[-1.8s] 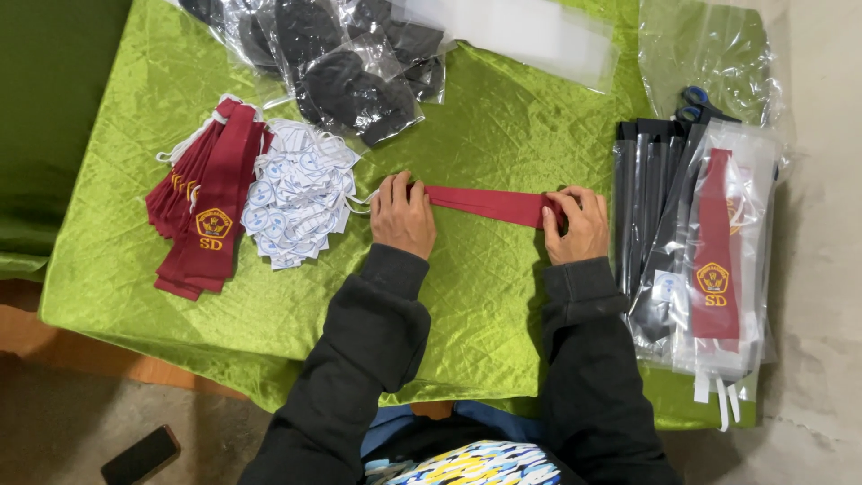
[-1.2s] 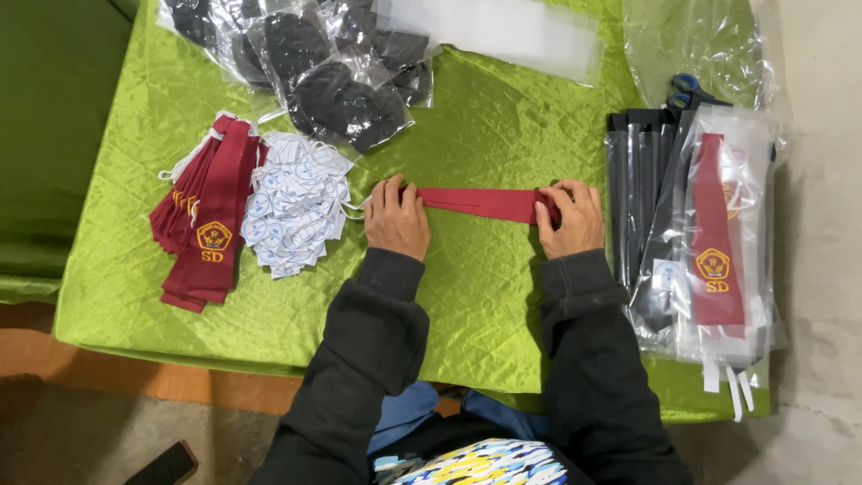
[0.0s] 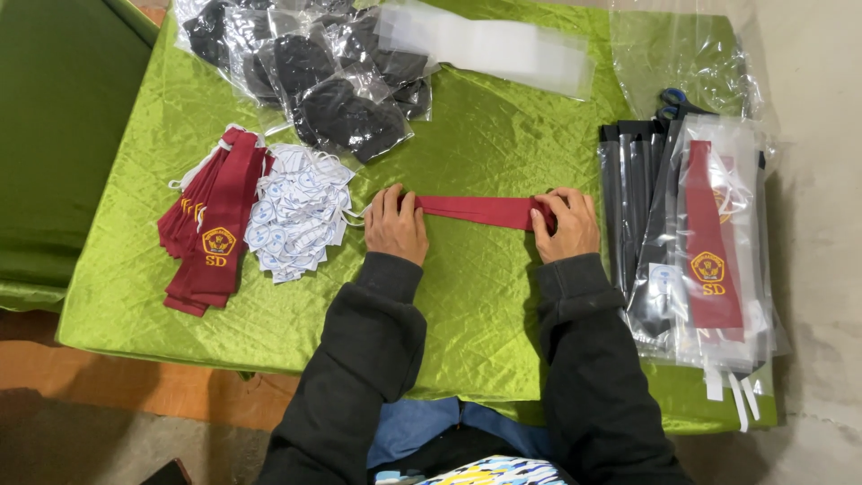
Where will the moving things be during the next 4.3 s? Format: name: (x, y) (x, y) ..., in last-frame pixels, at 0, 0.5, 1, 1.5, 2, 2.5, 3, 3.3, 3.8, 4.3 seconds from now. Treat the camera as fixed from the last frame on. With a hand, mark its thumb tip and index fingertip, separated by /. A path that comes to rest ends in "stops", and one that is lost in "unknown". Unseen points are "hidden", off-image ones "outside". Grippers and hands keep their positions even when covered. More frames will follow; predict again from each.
left hand: (418, 210)/(411, 196) (408, 210)/(410, 196) (414, 196)/(414, 184) (412, 190)/(409, 179) (408, 194)/(404, 176) (399, 190)/(403, 179) (393, 192)/(404, 188) (399, 192)/(401, 195) (393, 206)/(393, 191) (397, 195)/(400, 191)
right hand: (535, 211)/(538, 199) (536, 210)/(539, 198) (535, 207)/(540, 199) (535, 198)/(538, 194) (521, 214)/(535, 206) (542, 196)/(546, 174) (551, 191)/(550, 185) (564, 194)/(549, 188) (521, 208)/(539, 181) (535, 198)/(548, 203)

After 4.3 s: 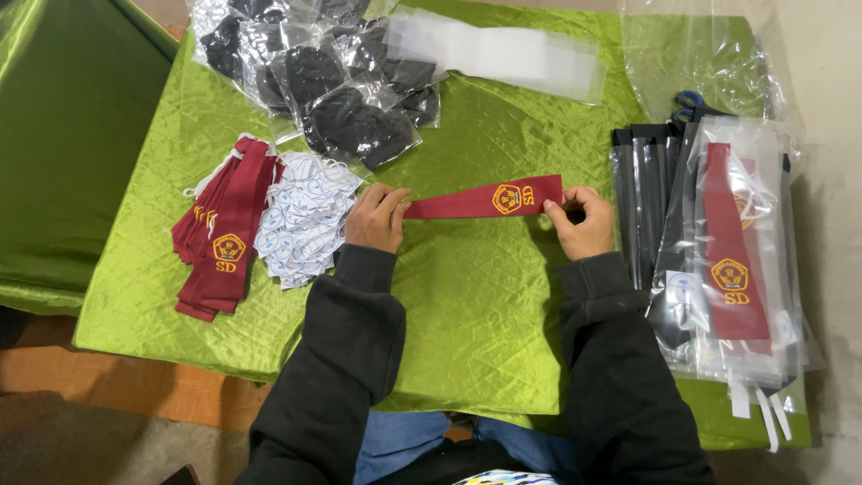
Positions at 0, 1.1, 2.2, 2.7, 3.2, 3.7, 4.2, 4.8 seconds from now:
left hand: (405, 200)/(408, 196) (464, 245)/(481, 228) (458, 227)/(450, 229) (420, 210)/(422, 206) (417, 218)/(410, 213) stops
right hand: (545, 203)/(558, 207) (471, 250)/(483, 222) (553, 190)/(550, 203) (563, 190)/(567, 189) (558, 191)/(564, 177) (523, 230)/(524, 219) (550, 193)/(553, 192) (551, 195)/(553, 191)

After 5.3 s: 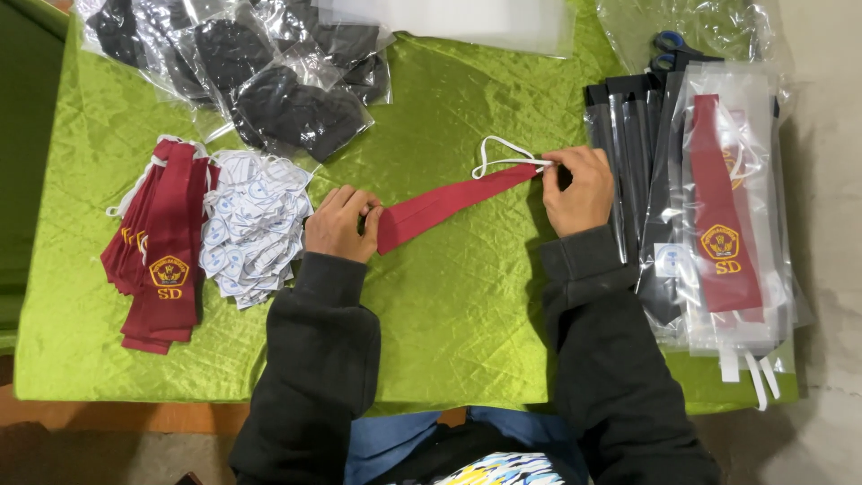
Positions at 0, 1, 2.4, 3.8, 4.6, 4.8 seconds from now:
left hand: (376, 210)/(374, 209) (377, 210)/(376, 209) (380, 227)/(367, 213) (444, 210)/(436, 211) stops
right hand: (551, 168)/(543, 161) (473, 198)/(476, 176) (528, 177)/(527, 172) (532, 176)/(527, 170) (520, 175)/(528, 167) (520, 174)/(534, 159)

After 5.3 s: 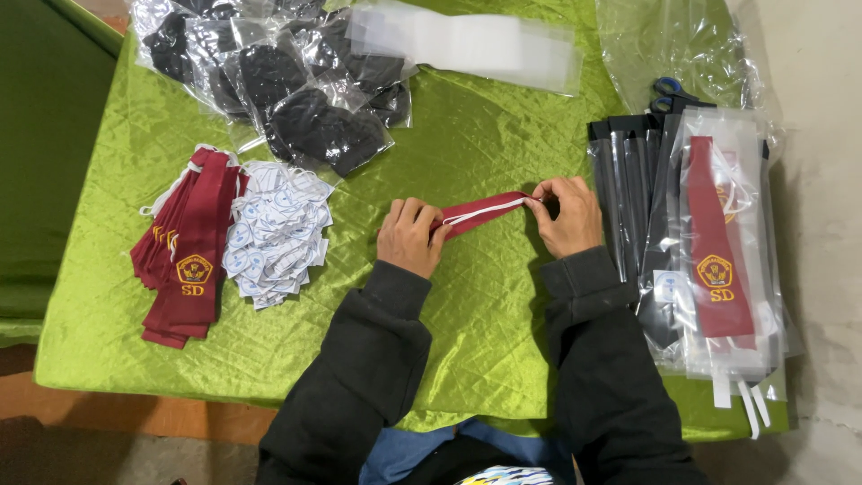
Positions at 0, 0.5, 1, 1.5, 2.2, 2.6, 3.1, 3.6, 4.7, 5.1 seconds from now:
red SD school tie with white elastic loop: (461, 218) (446, 227) (448, 226) (452, 226) (460, 270) stops
clear plastic sleeve: hidden hidden hidden hidden hidden hidden hidden (470, 39) (473, 50) (460, 84)
left hand: (448, 226)/(437, 221) (392, 254)/(377, 241) (400, 248)/(387, 240) (402, 243)/(389, 242) (370, 288)/(386, 292) (369, 288)/(385, 285) (369, 284)/(385, 280) (377, 284)/(384, 283) (368, 274)/(378, 269) (459, 220)/(465, 197)
right hand: (527, 203)/(538, 201) (533, 207)/(534, 204) (530, 230)/(530, 229) (531, 231)/(531, 230) (548, 259)/(538, 259) (556, 264)/(537, 258) (589, 204)/(596, 179) (551, 89)/(555, 63) (540, 113)/(555, 116) (523, 160)/(524, 163)

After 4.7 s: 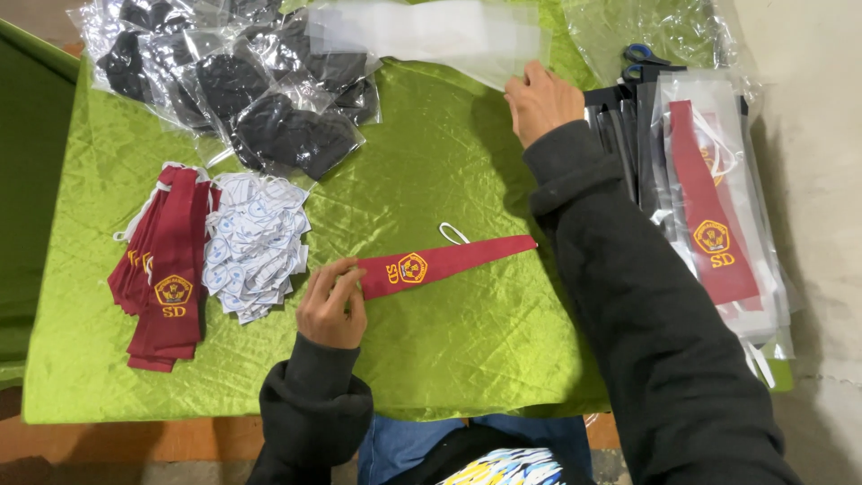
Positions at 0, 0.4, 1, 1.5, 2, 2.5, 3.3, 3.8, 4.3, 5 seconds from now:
clear plastic sleeve: (434, 40) (421, 75) (410, 120) (406, 134) (403, 138) (400, 147) (422, 153) (428, 145) (437, 158) (435, 165)
left hand: (351, 279)/(359, 273) (436, 215)/(439, 191) (449, 167)/(449, 155) (450, 189)/(446, 160) (456, 192)/(461, 176) (455, 193)/(460, 179) (449, 191)/(458, 177) (458, 204)/(458, 146) (418, 179)/(431, 178) (380, 193)/(371, 195)
right hand: (510, 97)/(525, 98) (494, 146)/(497, 150) (497, 157)/(492, 158) (499, 168)/(490, 168) (496, 169)/(489, 168) (494, 168)/(490, 168) (554, 177)/(530, 135) (509, 162)/(494, 193) (499, 161)/(492, 167) (492, 204)/(497, 200)

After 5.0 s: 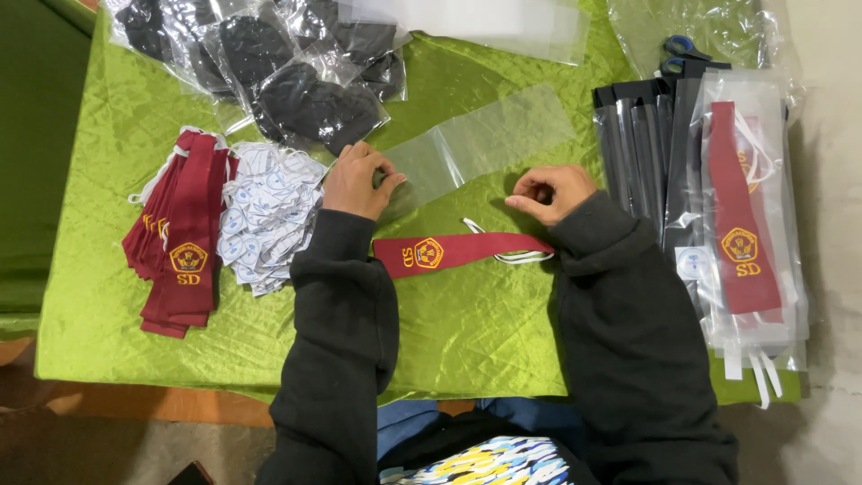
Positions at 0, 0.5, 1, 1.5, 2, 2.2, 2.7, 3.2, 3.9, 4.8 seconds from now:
red SD school tie with white elastic loop: (462, 249) (471, 249) (472, 230) (476, 244) (476, 262) (469, 276) (468, 274) (469, 278) stops
clear plastic sleeve: (455, 152) (462, 152) (462, 152) (462, 152) (462, 152) (462, 152) (462, 152) (462, 152) (463, 147) (475, 127)
left hand: (398, 177)/(388, 179) (518, 260)/(510, 239) (504, 222)/(486, 214) (500, 243)/(489, 245) (468, 294)/(465, 253) (464, 300)/(448, 250) (437, 314)/(437, 274) (393, 180)/(380, 132) (395, 174)/(377, 153) (443, 177)/(408, 127)
right hand: (511, 196)/(517, 193) (529, 176)/(546, 197) (498, 177)/(498, 204) (492, 178)/(492, 174) (490, 178)/(493, 157) (483, 182)/(483, 174) (476, 185)/(477, 177) (476, 186)/(477, 182) stops

